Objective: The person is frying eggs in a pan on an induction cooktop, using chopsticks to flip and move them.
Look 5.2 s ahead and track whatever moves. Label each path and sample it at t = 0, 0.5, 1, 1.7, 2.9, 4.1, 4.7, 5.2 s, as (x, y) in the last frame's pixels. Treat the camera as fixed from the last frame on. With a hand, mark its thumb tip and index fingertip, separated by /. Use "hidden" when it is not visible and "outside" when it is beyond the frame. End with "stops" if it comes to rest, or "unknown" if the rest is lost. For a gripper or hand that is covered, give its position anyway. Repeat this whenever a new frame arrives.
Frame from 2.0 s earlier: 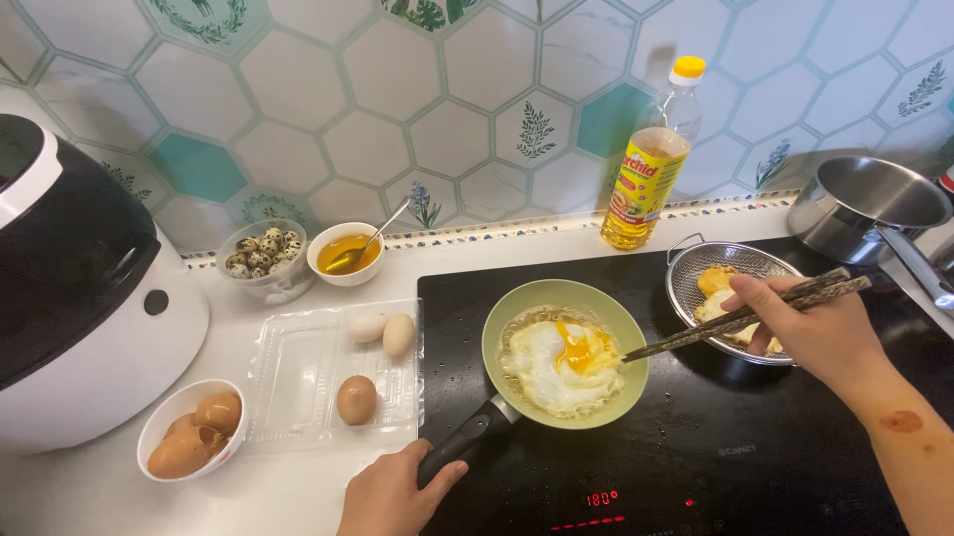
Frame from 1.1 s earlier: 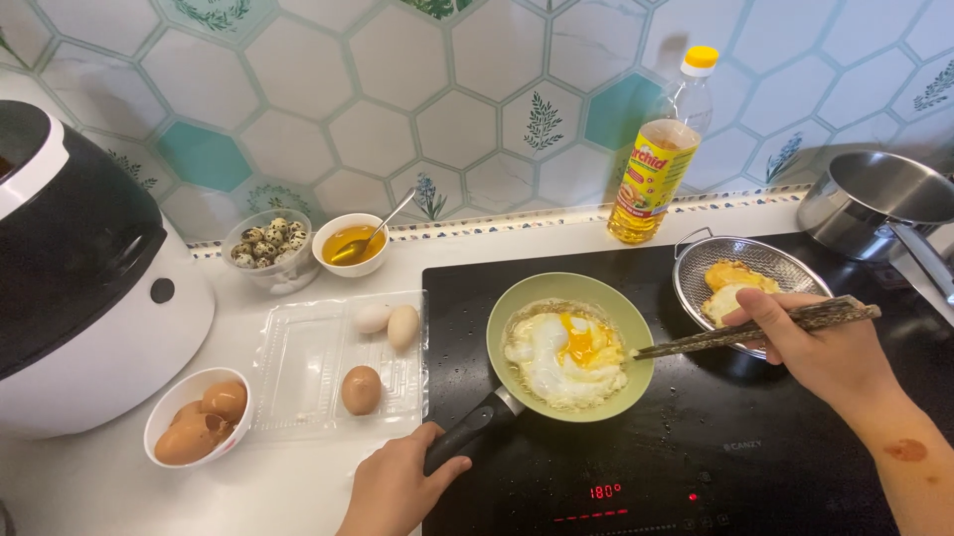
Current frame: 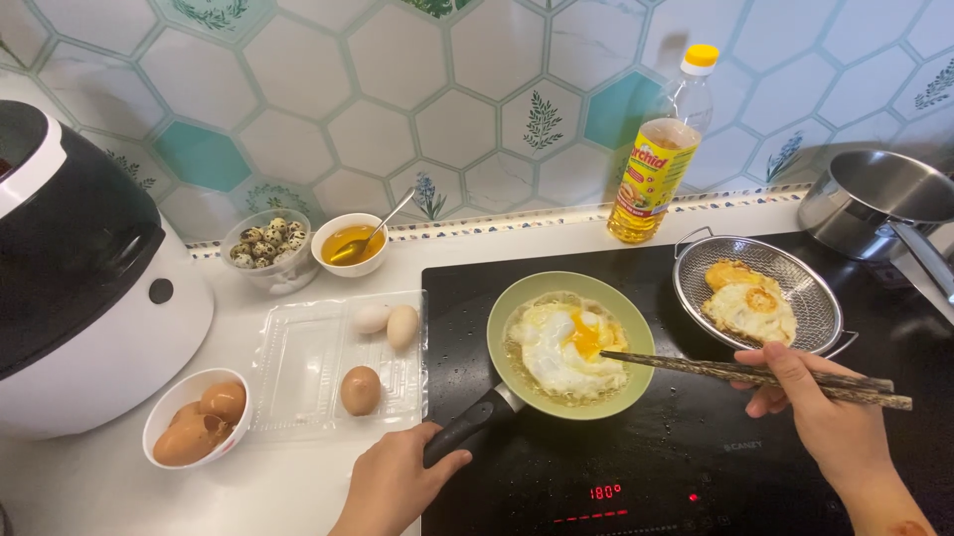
pair of dark wooden chopsticks: (756, 375) (758, 396) (759, 396) (756, 394) (763, 389) (623, 314) (684, 298) (708, 318)
left hand: (466, 459)/(442, 452) (469, 447)/(443, 462) (469, 445)/(442, 460) (469, 452)/(444, 455) (466, 434)/(439, 448) (468, 442)/(444, 453) stops
right hand: (777, 349)/(746, 357) (774, 368)/(746, 379) (760, 383)/(743, 375) (762, 374)/(740, 374) (764, 369)/(745, 365) (619, 305)/(612, 302) (677, 283)/(670, 291) (701, 300)/(694, 306)

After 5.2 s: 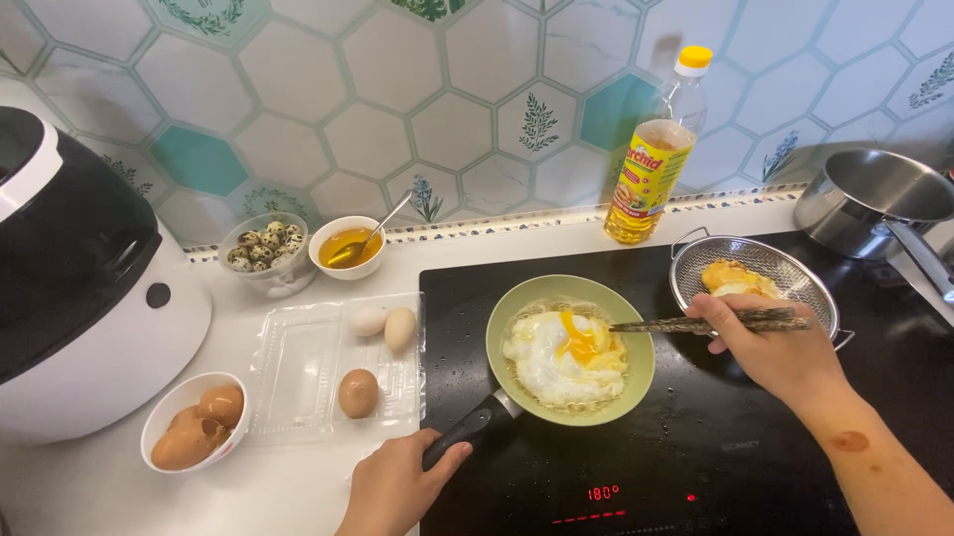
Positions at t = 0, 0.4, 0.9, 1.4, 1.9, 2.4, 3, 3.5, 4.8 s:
pair of dark wooden chopsticks: (708, 323) (717, 320) (663, 413) (713, 386) (629, 433) (652, 399) (596, 397) (657, 334) (680, 351)
right hand: (701, 305)/(694, 311) (705, 317)/(695, 306) (652, 429)/(633, 405) (702, 387)/(691, 383) (622, 461)/(613, 439) (635, 412)/(632, 387) (580, 411)/(582, 397) (654, 325)/(645, 321) (669, 308)/(666, 350)

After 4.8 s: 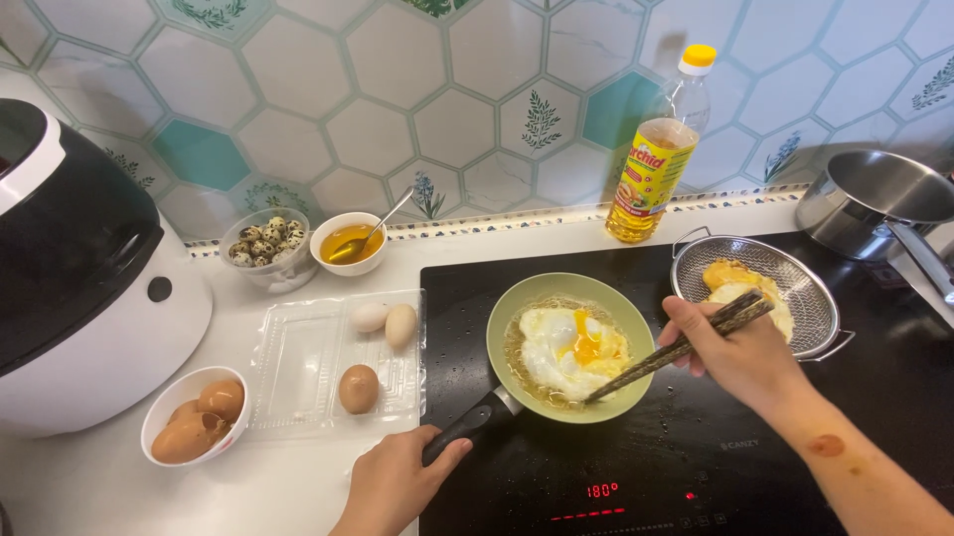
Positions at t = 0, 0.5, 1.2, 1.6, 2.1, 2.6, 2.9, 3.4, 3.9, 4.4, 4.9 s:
pair of dark wooden chopsticks: (680, 347) (711, 309) (691, 306) (742, 320) (718, 373) (696, 391) (713, 341) (690, 331) (681, 331) (682, 340) (690, 339)
right hand: (669, 304)/(666, 346) (717, 263)/(696, 301) (693, 270)/(682, 302) (764, 277)/(731, 308) (740, 331)/(705, 358) (715, 356)/(682, 378) (707, 338)/(700, 329) (696, 303)/(681, 324) (689, 316)/(676, 323) (722, 301)/(690, 317) (710, 310)/(680, 331)

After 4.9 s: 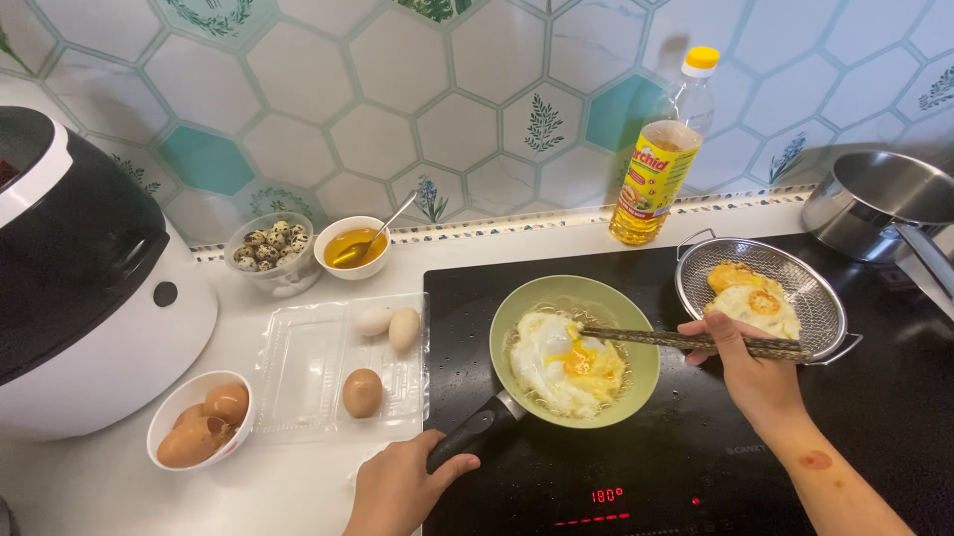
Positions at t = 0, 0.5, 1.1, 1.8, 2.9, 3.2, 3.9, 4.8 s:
pair of dark wooden chopsticks: (695, 341) (709, 335) (698, 337) (732, 353) (684, 351) (644, 383) (667, 324) (652, 348)
right hand: (714, 312)/(684, 332) (714, 317)/(697, 325) (704, 323)/(686, 327) (731, 334)/(718, 339) (698, 337)/(676, 337) (641, 383)/(628, 378) (679, 304)/(657, 313) (657, 335)/(641, 336)

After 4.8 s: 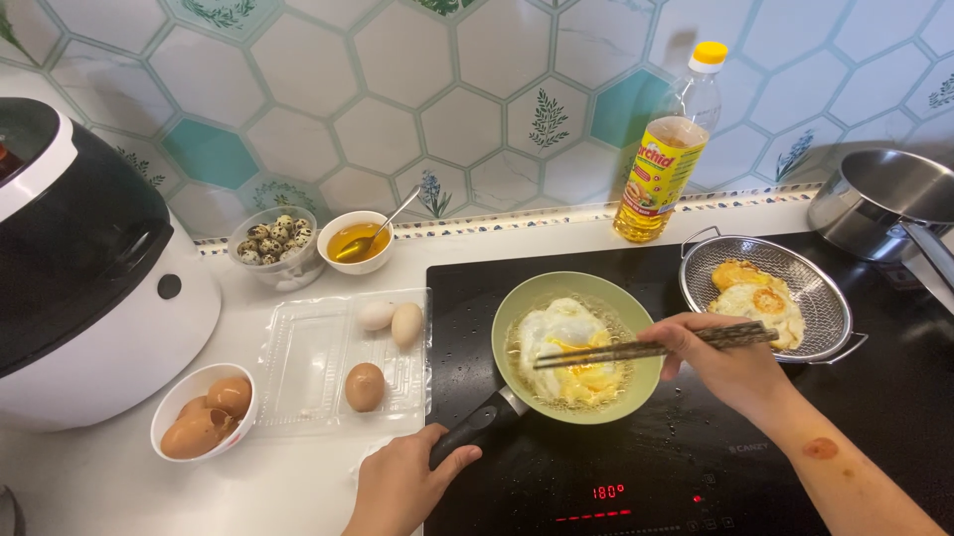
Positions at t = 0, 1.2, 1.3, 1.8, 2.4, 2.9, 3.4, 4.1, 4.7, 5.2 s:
pair of dark wooden chopsticks: (656, 347) (721, 312) (694, 336) (629, 333) (750, 313) (733, 336) (681, 317) (691, 347) (692, 378) (694, 379)
left hand: (477, 452)/(444, 451) (469, 441)/(441, 432) stops
right hand: (661, 333)/(644, 335) (732, 282)/(705, 297) (704, 315)/(679, 327) (620, 323)/(614, 328) (747, 271)/(727, 302) (751, 307)/(725, 320) (710, 287)/(684, 310) (738, 307)/(692, 338) (705, 354)/(679, 363) (698, 354)/(680, 366)

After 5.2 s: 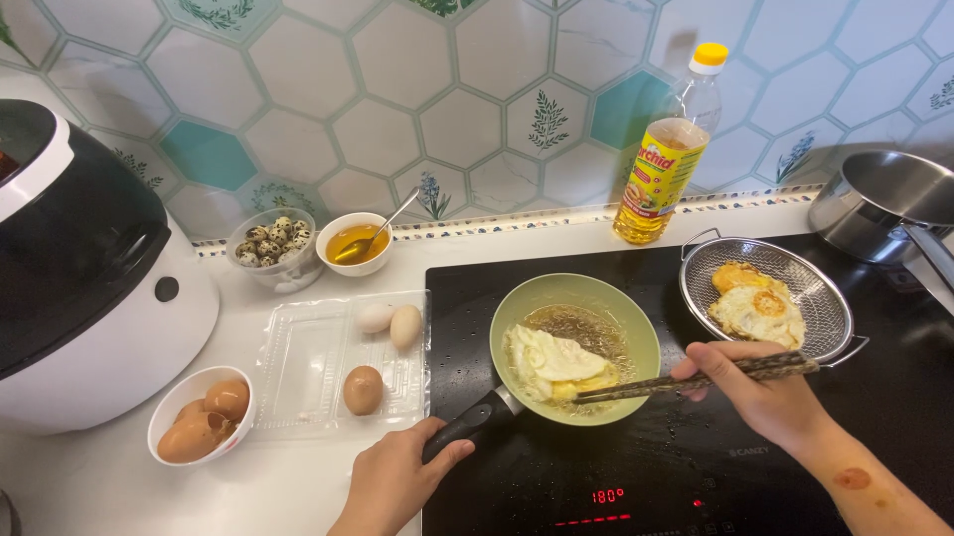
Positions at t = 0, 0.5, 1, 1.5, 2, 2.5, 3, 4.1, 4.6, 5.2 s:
pair of dark wooden chopsticks: (695, 381) (744, 346) (650, 370) (665, 392) (731, 392) (647, 407) (682, 385) (734, 368) (726, 369) (682, 406)
fried egg with broken yolk: (560, 365) (567, 359) (567, 357) (572, 359) (575, 354) stops
right hand: (699, 356)/(681, 368) (749, 309)/(724, 329) (646, 371)/(638, 359) (666, 389)/(651, 381) (726, 372)/(713, 375) (640, 427)/(630, 397) (678, 391)/(663, 375) (730, 353)/(715, 352) (731, 369)/(709, 356) (669, 424)/(656, 400)

